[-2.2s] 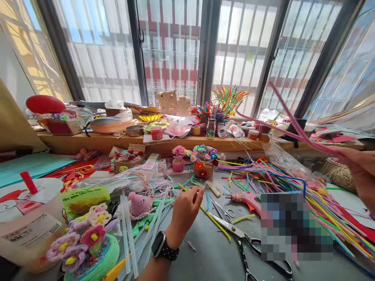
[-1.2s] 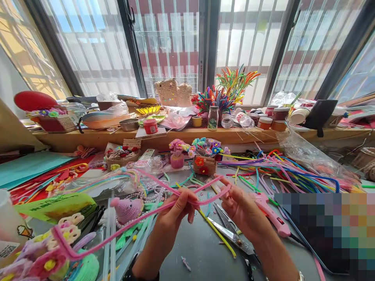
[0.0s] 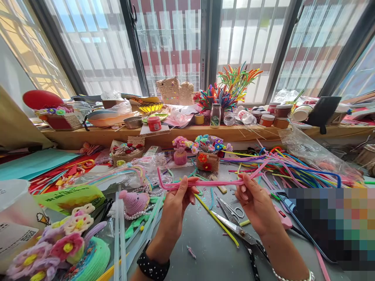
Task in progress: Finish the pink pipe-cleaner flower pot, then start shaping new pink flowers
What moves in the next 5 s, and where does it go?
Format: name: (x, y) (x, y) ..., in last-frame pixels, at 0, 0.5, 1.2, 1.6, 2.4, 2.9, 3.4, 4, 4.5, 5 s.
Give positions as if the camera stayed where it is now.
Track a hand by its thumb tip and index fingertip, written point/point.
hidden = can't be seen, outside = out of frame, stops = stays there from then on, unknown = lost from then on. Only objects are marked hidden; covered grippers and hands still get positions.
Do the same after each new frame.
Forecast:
long pink pipe cleaner: (202, 184) (202, 183) (173, 189) (163, 178) (151, 182) (167, 171) (136, 173) (137, 164) (133, 164) (145, 155)
pink pipe cleaner: (226, 183) (229, 182) (212, 186) (228, 177) (215, 189) (221, 201) (211, 207) (208, 206) (203, 196) (202, 192)
left hand: (190, 178)/(198, 179) (178, 175)/(197, 175) (201, 185)/(210, 188) (174, 175)/(179, 187) (183, 179)/(189, 179) (192, 180)/(202, 186) (195, 182)/(199, 190) (195, 182)/(202, 181) (195, 182)/(202, 182) (193, 182)/(190, 175)
right hand: (245, 175)/(240, 176) (249, 174)/(241, 178) (231, 186)/(224, 189) (243, 179)/(236, 179) (237, 180)/(230, 186) (243, 179)/(231, 184) (218, 190)/(207, 194) (213, 198)/(206, 208) (211, 199)/(204, 216) (211, 198)/(200, 197)

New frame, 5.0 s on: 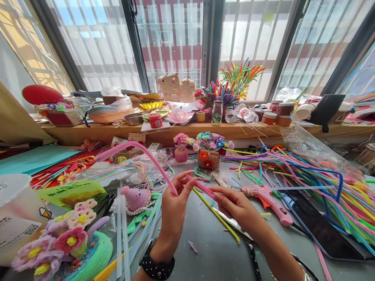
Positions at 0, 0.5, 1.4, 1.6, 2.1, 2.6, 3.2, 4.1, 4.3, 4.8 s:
long pink pipe cleaner: (146, 151) (147, 154) (174, 146) (169, 145) (172, 147) (151, 150) (142, 150) (133, 153) (131, 156) (149, 151)
pink pipe cleaner: (204, 189) (205, 188) (212, 187) (210, 187) (212, 187) (210, 190) (208, 190) (203, 190) (203, 189) (205, 182)
left hand: (195, 179)/(191, 171) (196, 179)/(189, 176) (202, 183)/(202, 188) (199, 181)/(199, 186) (204, 183)/(204, 186) (203, 181)/(205, 190) (199, 180)/(199, 184) (190, 177)/(188, 186) (191, 176)/(187, 186) (192, 176)/(192, 186)
right hand: (213, 194)/(202, 194) (215, 193)/(204, 190) (224, 190)/(221, 193) (221, 191)/(222, 203) (224, 187)/(217, 196) (217, 195)/(212, 209) (214, 201)/(210, 196) (212, 206)/(216, 219) (214, 202)/(220, 216) (226, 187)/(218, 183)

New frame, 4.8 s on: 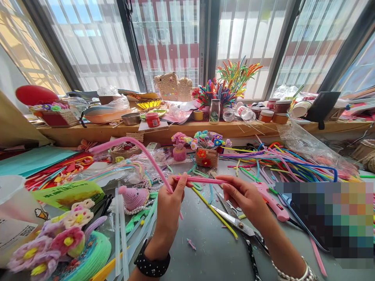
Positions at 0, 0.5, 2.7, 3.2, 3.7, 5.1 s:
long pink pipe cleaner: (145, 151) (205, 156) (172, 148) (169, 151) (151, 152) (166, 149)
pink pipe cleaner: (202, 180) (232, 191) (198, 155) (195, 154) (174, 150) (201, 156)
large black-handled scissors: (245, 229) (245, 229) (245, 229) (245, 233) (245, 240) (239, 192)
left hand: (189, 175)/(189, 185) (220, 205)/(218, 218) (203, 182)/(202, 190) (200, 180)/(200, 190) (186, 174)/(193, 174) (198, 180)/(194, 185)
right hand: (223, 185)/(215, 181) (252, 168)/(245, 170) (269, 276)/(266, 254) unknown

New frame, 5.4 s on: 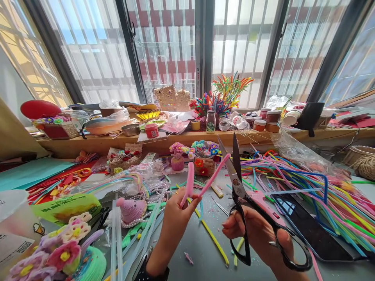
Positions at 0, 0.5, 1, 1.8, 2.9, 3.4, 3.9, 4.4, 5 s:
long pink pipe cleaner: (190, 180) (212, 200) (224, 180) (161, 162) (151, 163) (160, 163) (194, 162) (174, 162) (191, 163)
pink pipe cleaner: (214, 176) (228, 180) (225, 184) (200, 161) (198, 165) (205, 169) (211, 189) (224, 185) (224, 185)
short cut pink pipe cleaner piece: hidden hidden hidden (217, 175) (200, 162) (207, 167) (212, 181) (200, 180) (208, 196)
large black-handled scissors: (240, 193) (246, 185) (245, 187) (254, 191) (253, 235) (243, 239) stops
left hand: (202, 196)/(198, 202) (211, 207)/(209, 215) (210, 206)/(208, 212) (192, 188)/(190, 193) (188, 185)/(189, 191) (194, 188)/(196, 197) (211, 203)/(209, 217) (200, 193)/(201, 188) (210, 204)/(211, 215)
right hand: (285, 231)/(241, 228) (289, 231)/(240, 217) (282, 222)/(247, 223) (248, 206)/(255, 226) (277, 264)/(275, 264) (225, 208)/(222, 203) (205, 192)/(205, 206) (220, 183)/(216, 188) (217, 185)/(210, 189)

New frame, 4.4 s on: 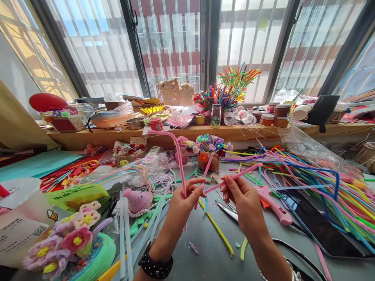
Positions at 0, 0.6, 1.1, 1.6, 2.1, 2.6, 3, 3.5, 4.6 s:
long pink pipe cleaner: (179, 155) (197, 156) (189, 160) (132, 163) (123, 171) (116, 168) (191, 161) (198, 197) (215, 214)
pink pipe cleaner: (230, 179) (230, 179) (230, 185) (213, 180) (197, 182) (197, 177) (198, 201) (203, 215) (203, 215)
short cut pink pipe cleaner piece: (205, 173) (214, 189) (227, 188) (208, 172) (187, 170) (181, 163) hidden hidden (190, 196)
left hand: (205, 186)/(206, 181) (216, 196)/(216, 207) (214, 194)/(211, 206) (188, 177)/(186, 189) (173, 174)/(172, 186) (160, 171)/(169, 179) (187, 178)/(193, 180) (205, 197)/(201, 193) (198, 182)/(203, 177)
right hand: (227, 176)/(222, 181) (223, 178)/(215, 182) (257, 172)/(253, 174) (242, 178)/(238, 180) (224, 187)/(220, 191) (230, 179)/(226, 188) (206, 198)/(209, 208) (215, 185)/(209, 184) (220, 183)/(214, 178)

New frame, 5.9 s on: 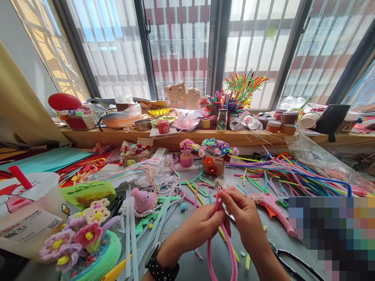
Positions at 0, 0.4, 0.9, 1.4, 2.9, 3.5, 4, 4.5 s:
long pink pipe cleaner: (221, 250) (224, 249) (210, 226) (225, 201) (232, 210) (232, 198) (231, 196) (230, 194)
left hand: (229, 212)/(228, 232) (232, 216)/(230, 234) (230, 207)/(220, 226) (226, 199)/(227, 208) (236, 217)/(235, 234) (229, 207)/(229, 224) (221, 201)/(224, 215) (219, 197)/(223, 209)
right hand: (221, 193)/(219, 206) (223, 191)/(221, 202) (223, 193)/(220, 204) (229, 189)/(230, 204) (241, 184)/(237, 196) (235, 184)/(231, 200) (243, 183)/(237, 185) (243, 183)/(236, 186)

